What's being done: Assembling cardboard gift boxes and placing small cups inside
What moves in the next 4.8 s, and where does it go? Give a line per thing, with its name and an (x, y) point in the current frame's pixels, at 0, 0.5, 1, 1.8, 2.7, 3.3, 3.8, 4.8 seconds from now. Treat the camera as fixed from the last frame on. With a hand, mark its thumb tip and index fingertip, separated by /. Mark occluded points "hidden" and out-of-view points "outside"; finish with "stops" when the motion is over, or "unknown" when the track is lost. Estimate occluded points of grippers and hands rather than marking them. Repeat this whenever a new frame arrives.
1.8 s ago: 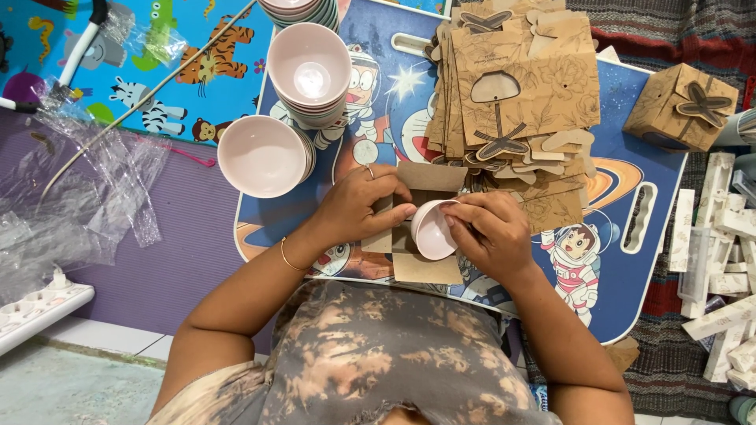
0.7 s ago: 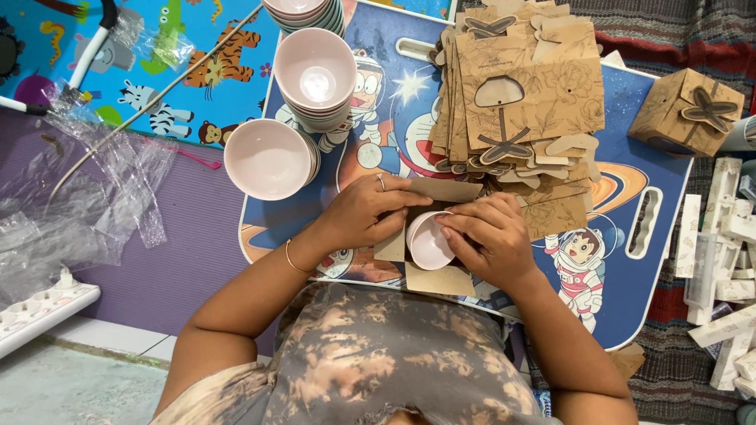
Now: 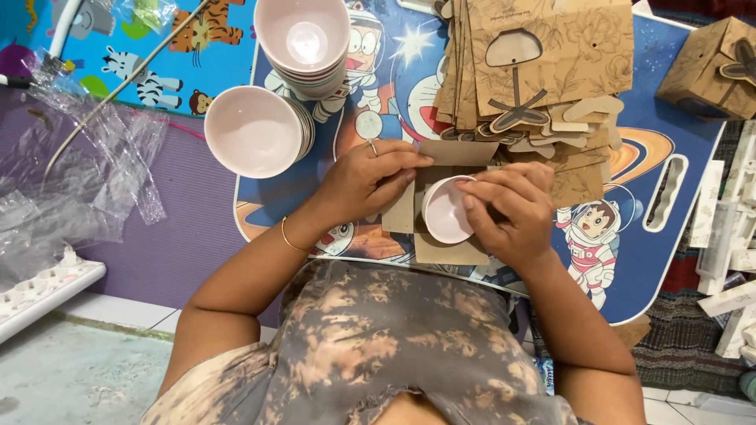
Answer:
left hand: (413, 172)/(429, 164) (413, 174)/(430, 168) (413, 173)/(429, 168) (411, 177)/(421, 161) (396, 183)/(417, 172) (389, 186)/(416, 177) (401, 185)/(417, 174) (393, 169)/(402, 172)
right hand: (465, 197)/(462, 186) (455, 189)/(456, 179) (455, 190)/(458, 183) (468, 192)/(464, 185) (518, 159)/(515, 155) (517, 156)/(512, 151) (513, 159)/(508, 153) (513, 161)/(510, 158)

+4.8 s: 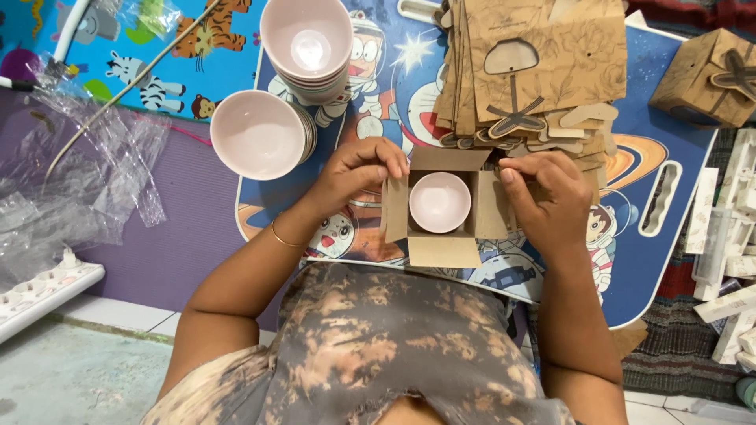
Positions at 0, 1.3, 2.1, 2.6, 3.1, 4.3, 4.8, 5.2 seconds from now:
brown cardboard gift box: (443, 207) (445, 226) (447, 223) (447, 222) (450, 222) (453, 219) (451, 212) (450, 211)
left hand: (392, 173)/(400, 176) (403, 196)/(428, 171) (416, 217)/(435, 197) (424, 231)/(436, 197) (426, 227)/(436, 203) (426, 219)/(438, 196) (423, 200)/(428, 189) (422, 194)/(428, 187)
right hand: (508, 166)/(506, 163) (486, 198)/(468, 190) (464, 211)/(461, 195) (459, 210)/(460, 193) (461, 205)/(459, 193) (480, 190)/(477, 185) (496, 188)/(494, 182) (504, 205)/(485, 192)

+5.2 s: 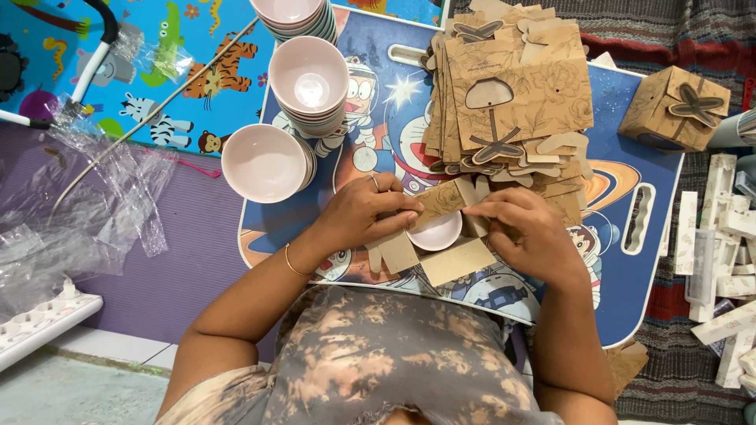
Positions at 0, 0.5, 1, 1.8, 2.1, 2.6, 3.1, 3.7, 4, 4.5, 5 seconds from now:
brown cardboard gift box: (441, 230) (435, 227) (436, 221) stops
left hand: (414, 215)/(420, 209) (411, 211)/(417, 204) (413, 212)/(417, 205) (413, 212)/(416, 207) (412, 212)/(418, 207) (413, 213)/(417, 207) (413, 212)/(417, 206) (414, 220)/(417, 207) (417, 226)/(422, 205) (407, 209)/(415, 202) (392, 176)/(400, 181)
right hand: (490, 224)/(471, 212) (475, 251)/(462, 217) (459, 241)/(462, 215) (457, 240)/(464, 215) (457, 240)/(464, 215) (456, 241)/(460, 212) (457, 239)/(460, 204) (460, 230)/(460, 207) (446, 241)/(447, 226) (438, 238)/(444, 228) (480, 205)/(479, 201)

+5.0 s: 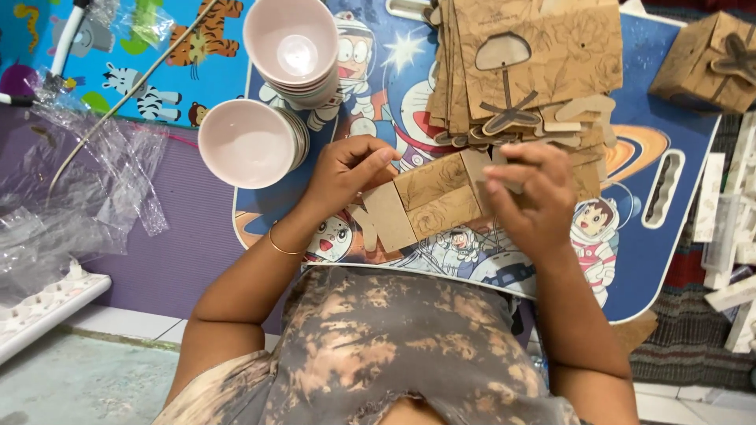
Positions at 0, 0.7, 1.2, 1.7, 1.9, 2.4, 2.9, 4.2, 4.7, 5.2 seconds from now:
brown cardboard gift box: (436, 197) (433, 200) (448, 197) (445, 203) (430, 203) (426, 193) (426, 199) (418, 194) (421, 192) (426, 203)
left hand: (392, 150)/(401, 155) (384, 163)/(397, 154) (384, 186)/(408, 173) (412, 200)/(416, 183) (411, 193)/(411, 183) (404, 183)/(404, 177) (417, 211)/(412, 197) (397, 177)/(399, 170) (408, 180)/(409, 170) (419, 196)/(422, 181)
right hand: (490, 179)/(489, 174) (510, 166)/(509, 155) (514, 172)/(516, 156) (470, 221)/(489, 165) (448, 236)/(468, 172) (453, 210)/(461, 179) (465, 202)/(459, 189) (466, 205)/(459, 196) (452, 215)/(446, 206) (448, 218)/(450, 201)

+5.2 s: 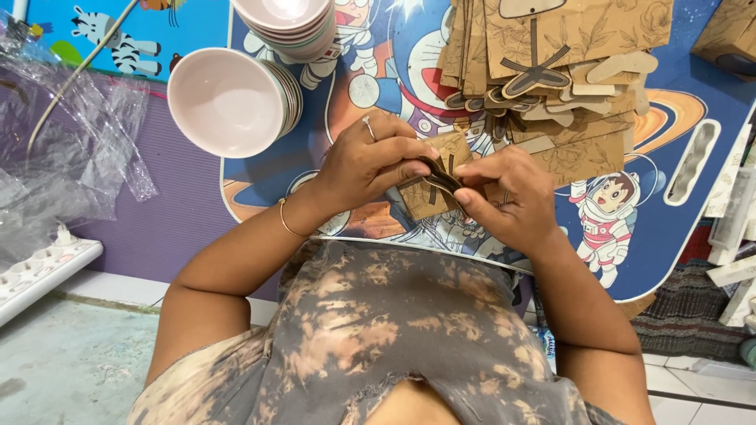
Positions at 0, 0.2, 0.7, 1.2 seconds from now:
brown cardboard gift box: (435, 175) (440, 177) (449, 180) (450, 182)
left hand: (427, 167)/(431, 150) (432, 168)/(436, 144) (441, 190)/(444, 189) (435, 188)/(434, 190)

